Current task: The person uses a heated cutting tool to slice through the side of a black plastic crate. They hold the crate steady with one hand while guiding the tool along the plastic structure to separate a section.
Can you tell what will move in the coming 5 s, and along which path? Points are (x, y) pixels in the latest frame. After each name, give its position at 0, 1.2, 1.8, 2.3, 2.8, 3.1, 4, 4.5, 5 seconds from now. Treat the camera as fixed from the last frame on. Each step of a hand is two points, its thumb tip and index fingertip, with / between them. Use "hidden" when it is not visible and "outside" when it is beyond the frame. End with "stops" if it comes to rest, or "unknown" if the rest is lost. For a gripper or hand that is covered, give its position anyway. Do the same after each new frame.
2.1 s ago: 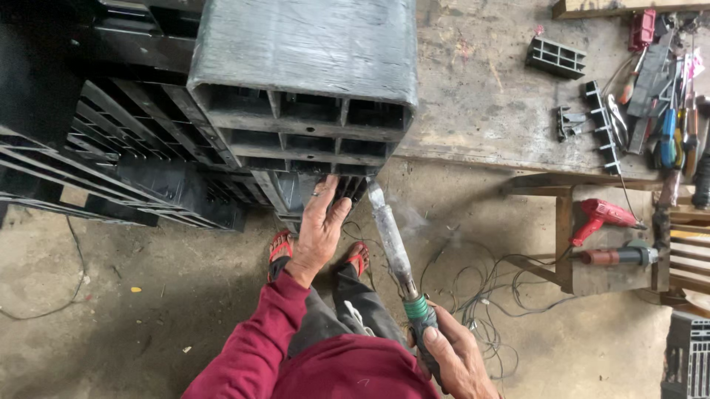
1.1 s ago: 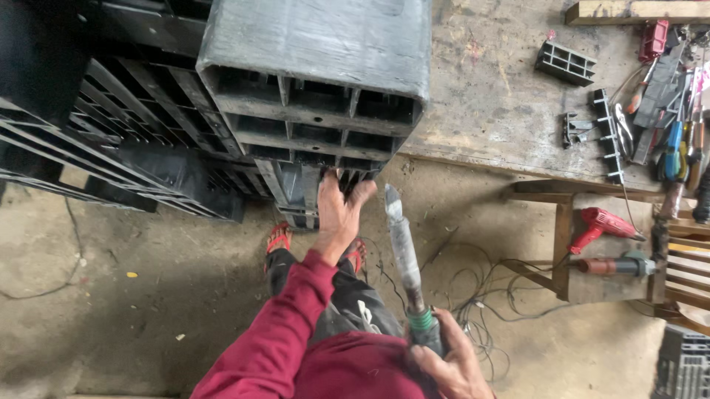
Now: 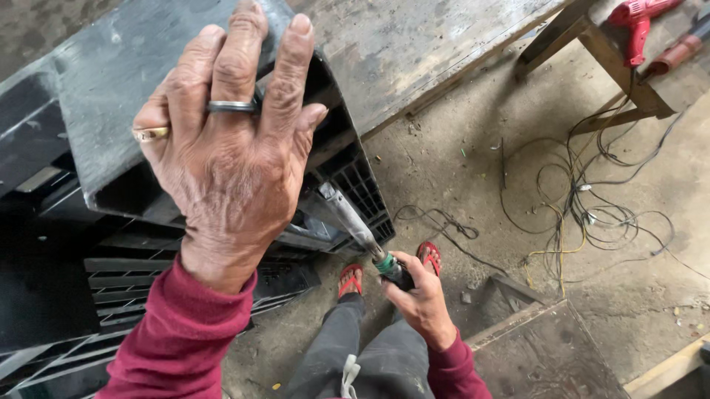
green-handled heated cutting tool: (369, 244) (375, 254) (380, 253) (382, 251) (386, 254) (394, 263) (387, 241) (383, 235) (380, 238)
left hand: (308, 126)/(296, 40) (309, 132)/(289, 79) (323, 215)/(316, 202) (332, 203)/(323, 194) (335, 203)/(325, 194) (334, 199)/(327, 198) (333, 193)/(327, 193) (330, 192)/(324, 194) (325, 196)/(323, 191)
right hand: (385, 281)/(391, 255) (393, 294)/(394, 267) (401, 295)/(401, 267) (402, 292)/(402, 263) (403, 295)/(404, 266) (416, 307)/(414, 276) (414, 281)/(410, 243) (410, 271)/(409, 245) (407, 275)/(405, 257)

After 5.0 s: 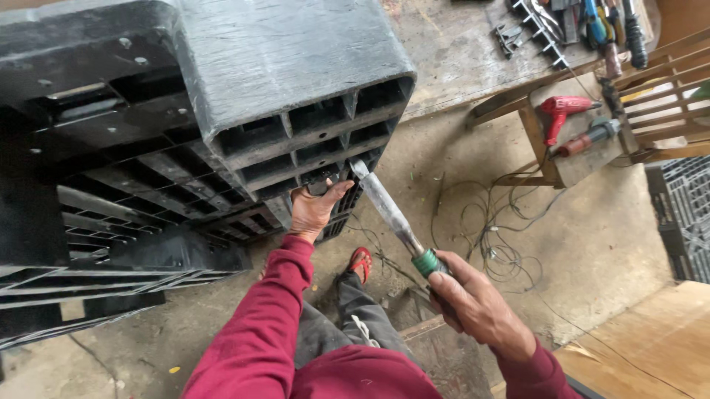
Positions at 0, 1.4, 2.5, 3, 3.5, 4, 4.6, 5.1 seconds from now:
green-handled heated cutting tool: (409, 239) (412, 241) (416, 245) (420, 246) (425, 244) (447, 259) (421, 221) (408, 208)
right hand: (435, 276)/(424, 261) (433, 273)/(437, 283) (440, 275)/(445, 291) (442, 275)/(450, 287) (454, 271)/(451, 276) (476, 308)/(465, 259) (470, 278)/(445, 216) (461, 262)/(426, 199)

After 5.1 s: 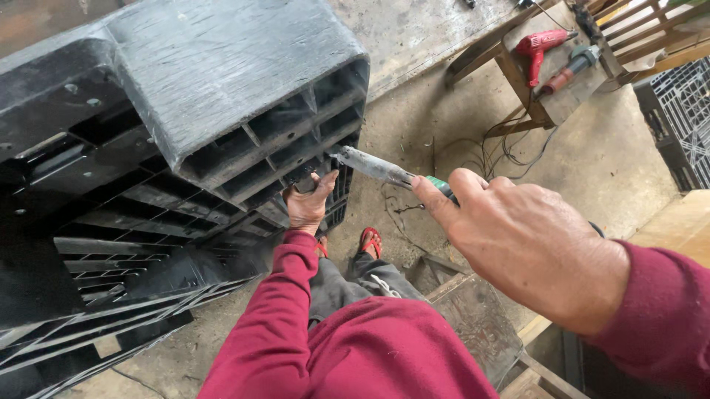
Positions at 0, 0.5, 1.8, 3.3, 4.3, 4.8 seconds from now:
green-handled heated cutting tool: (413, 183) (411, 191) (410, 203) (406, 190) stops
right hand: (478, 223)/(429, 169) (479, 228)/(430, 178) (471, 257)/(429, 197) (465, 241)/(419, 183) (463, 234)/(419, 179) (464, 239)/(423, 184)

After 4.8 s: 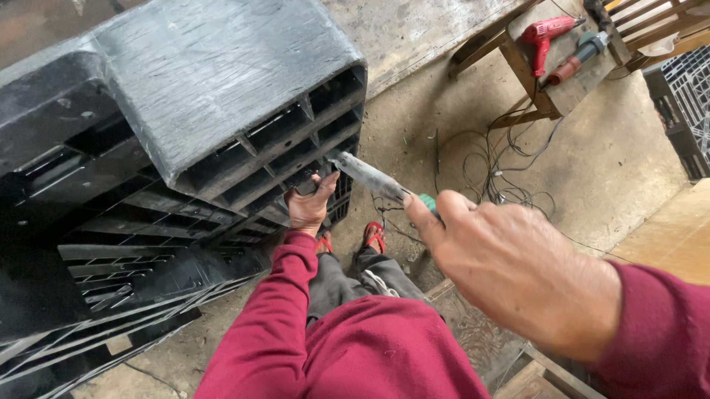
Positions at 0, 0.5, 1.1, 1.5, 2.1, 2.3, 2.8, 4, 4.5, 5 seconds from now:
green-handled heated cutting tool: (406, 197) (407, 192) (441, 230) (414, 231) (354, 219) (349, 243) (356, 223) (373, 275) (321, 287) (314, 270)
small black plastic piece: (305, 186) (307, 184) (322, 213) (294, 236) (250, 197) (257, 188) (258, 190) (244, 196) (249, 206) (261, 201)
left hand: (336, 180)/(332, 173) (336, 177)/(330, 172) (334, 211)/(313, 194) (310, 225)/(283, 224) (260, 197)/(275, 195) (261, 191)/(280, 189) (260, 195)/(281, 192) (257, 195)/(265, 197) (264, 192)/(259, 191) (280, 194)/(265, 184)
right hand: (466, 244)/(424, 187) (461, 239)/(428, 191) (488, 281)/(462, 224) (430, 273)/(425, 239) (359, 259)/(360, 226) (372, 281)/(344, 258) (395, 252)/(352, 247) (401, 286)/(389, 270) (349, 321)/(349, 325) (342, 302)/(344, 311)

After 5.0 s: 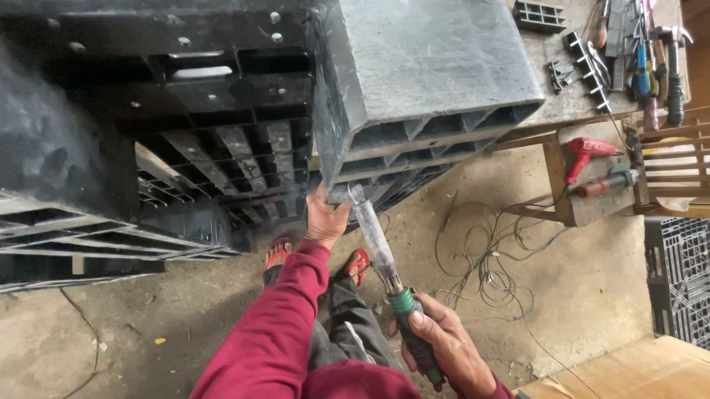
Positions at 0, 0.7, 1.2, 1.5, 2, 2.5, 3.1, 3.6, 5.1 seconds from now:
green-handled heated cutting tool: (390, 277) (392, 274) (394, 281) (398, 292) (400, 279) (413, 263) (380, 269) (375, 272) (372, 284)
left hand: (354, 197)/(347, 183) (350, 195)/(345, 189) (353, 194)/(350, 189) (353, 195)/(351, 188) (354, 194)/(352, 185) (350, 192)/(343, 179) (390, 304)/(418, 300) (356, 315)/(396, 317) (350, 197)/(345, 197)
right hand: (415, 314)/(397, 321) (417, 305)/(400, 302) (420, 313)/(403, 310) (422, 329)/(407, 319) (418, 317)/(408, 306) (448, 330)/(456, 296) (430, 373)/(409, 320) (375, 370)/(388, 326) (380, 371)/(391, 338)

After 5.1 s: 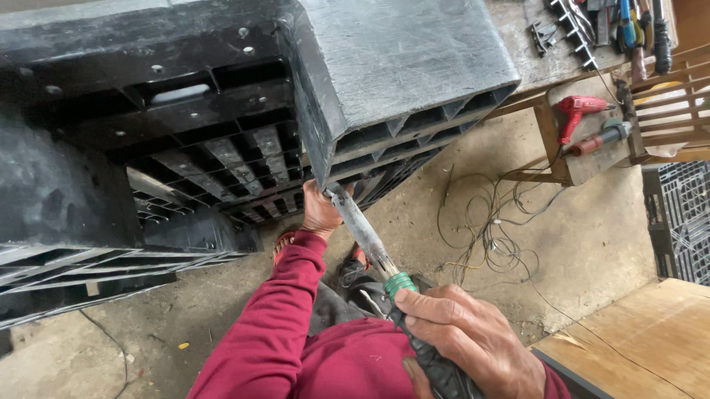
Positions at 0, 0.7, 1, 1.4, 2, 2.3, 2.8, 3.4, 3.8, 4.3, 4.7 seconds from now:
green-handled heated cutting tool: (387, 268) (385, 259) (382, 258) (380, 256) (386, 263) (384, 260) (383, 256) (382, 254) (386, 271) (388, 260) (389, 253)
right hand: (406, 352)/(413, 319) (414, 358)/(402, 322) (408, 356)/(399, 327) (398, 360)/(394, 325) (407, 359)/(409, 318) (407, 360)/(409, 323) (399, 370)/(399, 324) (403, 369)/(398, 318) (400, 353)/(403, 329) (404, 363)/(408, 322) outside/(402, 315)

